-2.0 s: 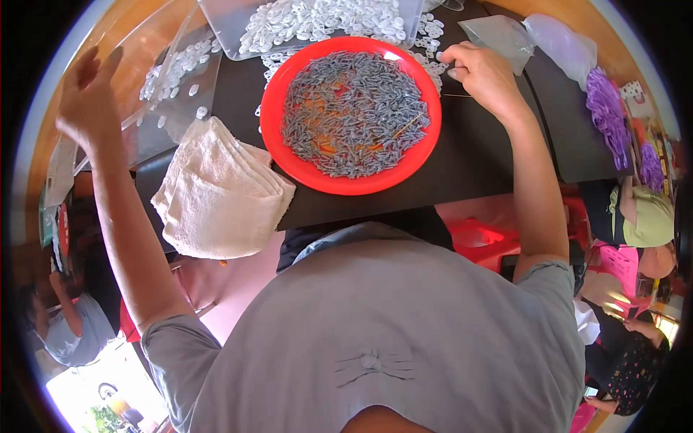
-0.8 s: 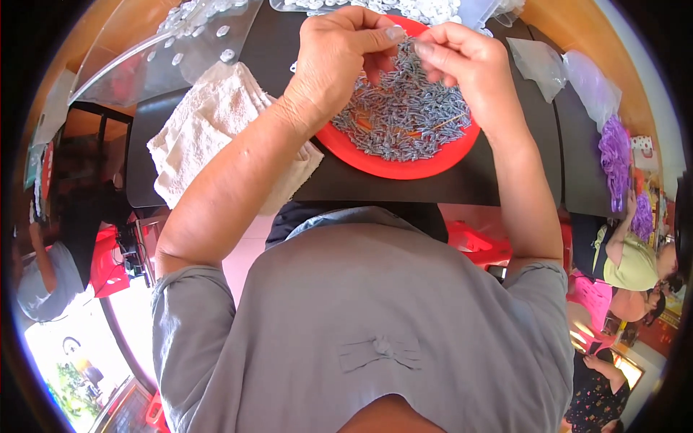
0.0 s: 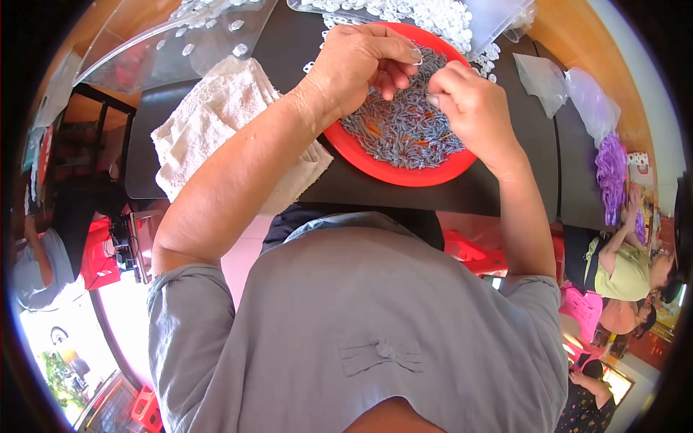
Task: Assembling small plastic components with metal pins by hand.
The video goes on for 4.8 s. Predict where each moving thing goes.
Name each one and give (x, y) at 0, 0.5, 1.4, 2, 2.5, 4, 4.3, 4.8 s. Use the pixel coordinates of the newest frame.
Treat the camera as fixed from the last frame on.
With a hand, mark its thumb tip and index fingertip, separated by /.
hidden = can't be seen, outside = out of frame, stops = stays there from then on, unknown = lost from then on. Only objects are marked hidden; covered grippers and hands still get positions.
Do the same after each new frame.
right hand: (441, 95)/(441, 91) (438, 51)/(432, 43) (434, 59)/(425, 46) (442, 59)/(433, 48) (444, 61)/(437, 47) (436, 60)/(433, 46) (426, 61)/(422, 59) (437, 65)/(427, 71)

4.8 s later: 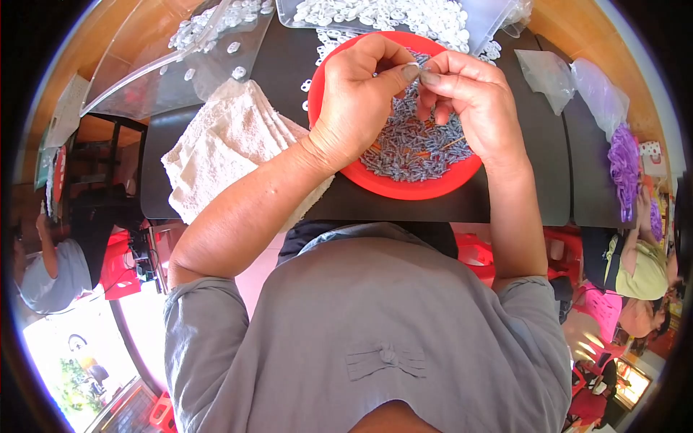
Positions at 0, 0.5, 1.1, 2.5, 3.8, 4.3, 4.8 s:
small white plastic base piece: (414, 68) (412, 67) (399, 61) (394, 52) (400, 54) (403, 57) (398, 60)
left hand: (412, 70)/(410, 69) (407, 65)/(408, 71) (397, 60)/(399, 64) (387, 50)/(394, 53) (401, 56)/(401, 62) (402, 58)/(402, 64) (396, 62)/(397, 66)
right hand: (432, 73)/(424, 80) (430, 84)/(430, 87) (420, 89)/(426, 86) (389, 81)/(388, 76) (422, 55)/(418, 54) (421, 55)/(419, 54) (409, 63)/(408, 60)

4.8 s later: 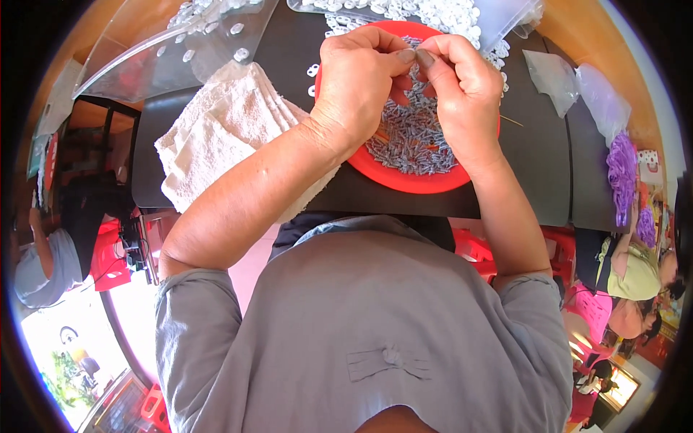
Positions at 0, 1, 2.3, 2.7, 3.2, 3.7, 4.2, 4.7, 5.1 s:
small white plastic base piece: (413, 51) (415, 49) (408, 52) (415, 57) (423, 61) (417, 42) (412, 37) (424, 43) (435, 64)
small white plastic cover with holes: hidden hidden hidden (502, 78) (514, 74) (449, 40) (434, 38) (432, 41) (438, 59)
left hand: (411, 53)/(411, 57) (415, 51)/(412, 58) (409, 54)/(409, 62) (415, 58)/(413, 67) (420, 57)/(419, 68) (414, 43)/(416, 53) (410, 39)/(414, 50) (428, 44)/(423, 48) (448, 78)/(443, 53)
right hand: (424, 54)/(423, 52) (435, 54)/(432, 48) (494, 66)/(494, 61) (502, 83)/(501, 76) (519, 72)/(518, 67) (458, 36)/(444, 32) (442, 36)/(434, 27) (444, 39)/(432, 40) (453, 50)/(434, 60)

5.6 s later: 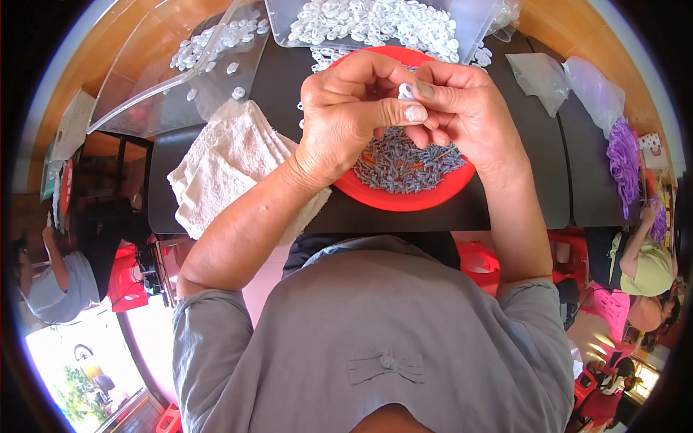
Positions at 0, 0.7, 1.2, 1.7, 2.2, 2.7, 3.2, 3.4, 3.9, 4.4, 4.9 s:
small white plastic base piece: hidden hidden hidden hidden hidden (491, 94) (492, 96) (498, 90) (417, 87) (398, 78) (392, 80)
left hand: (422, 105)/(413, 85) (421, 105)/(416, 75) (423, 108)/(417, 88) (411, 93)/(402, 79) (419, 95)/(412, 73) outside (401, 75)/(399, 64) (413, 97)/(411, 88) (411, 84)/(409, 81) (391, 76)/(394, 75) (387, 82)/(388, 79)
right hand: (419, 80)/(413, 99) (433, 66)/(417, 88) (424, 79)/(415, 99) (418, 77)/(402, 93) (427, 70)/(413, 84) (505, 93)/(503, 89) (496, 97)/(504, 96) (496, 92)/(502, 95) (423, 82)/(414, 89) (404, 69)/(397, 60) (430, 110)/(436, 105)

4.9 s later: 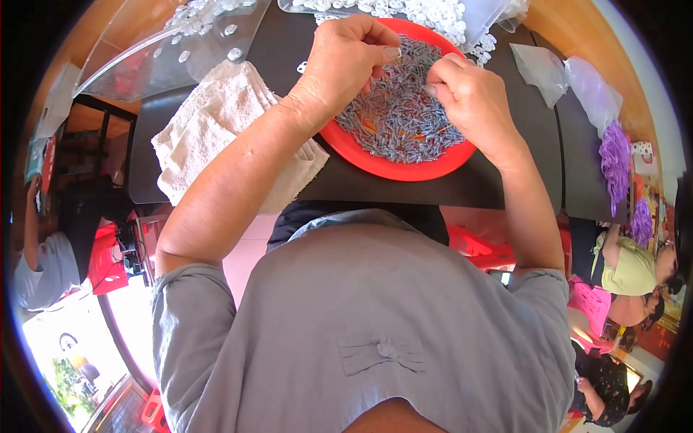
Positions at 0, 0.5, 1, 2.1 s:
small grey metal pin: hidden (413, 71) (405, 39) hidden
left hand: (392, 52)/(393, 50) (393, 43)/(392, 46) (391, 38)/(399, 42) (394, 44)/(395, 47)
right hand: (433, 85)/(440, 81) (420, 76)/(419, 69) (417, 38)/(409, 31) (410, 47)/(412, 37)

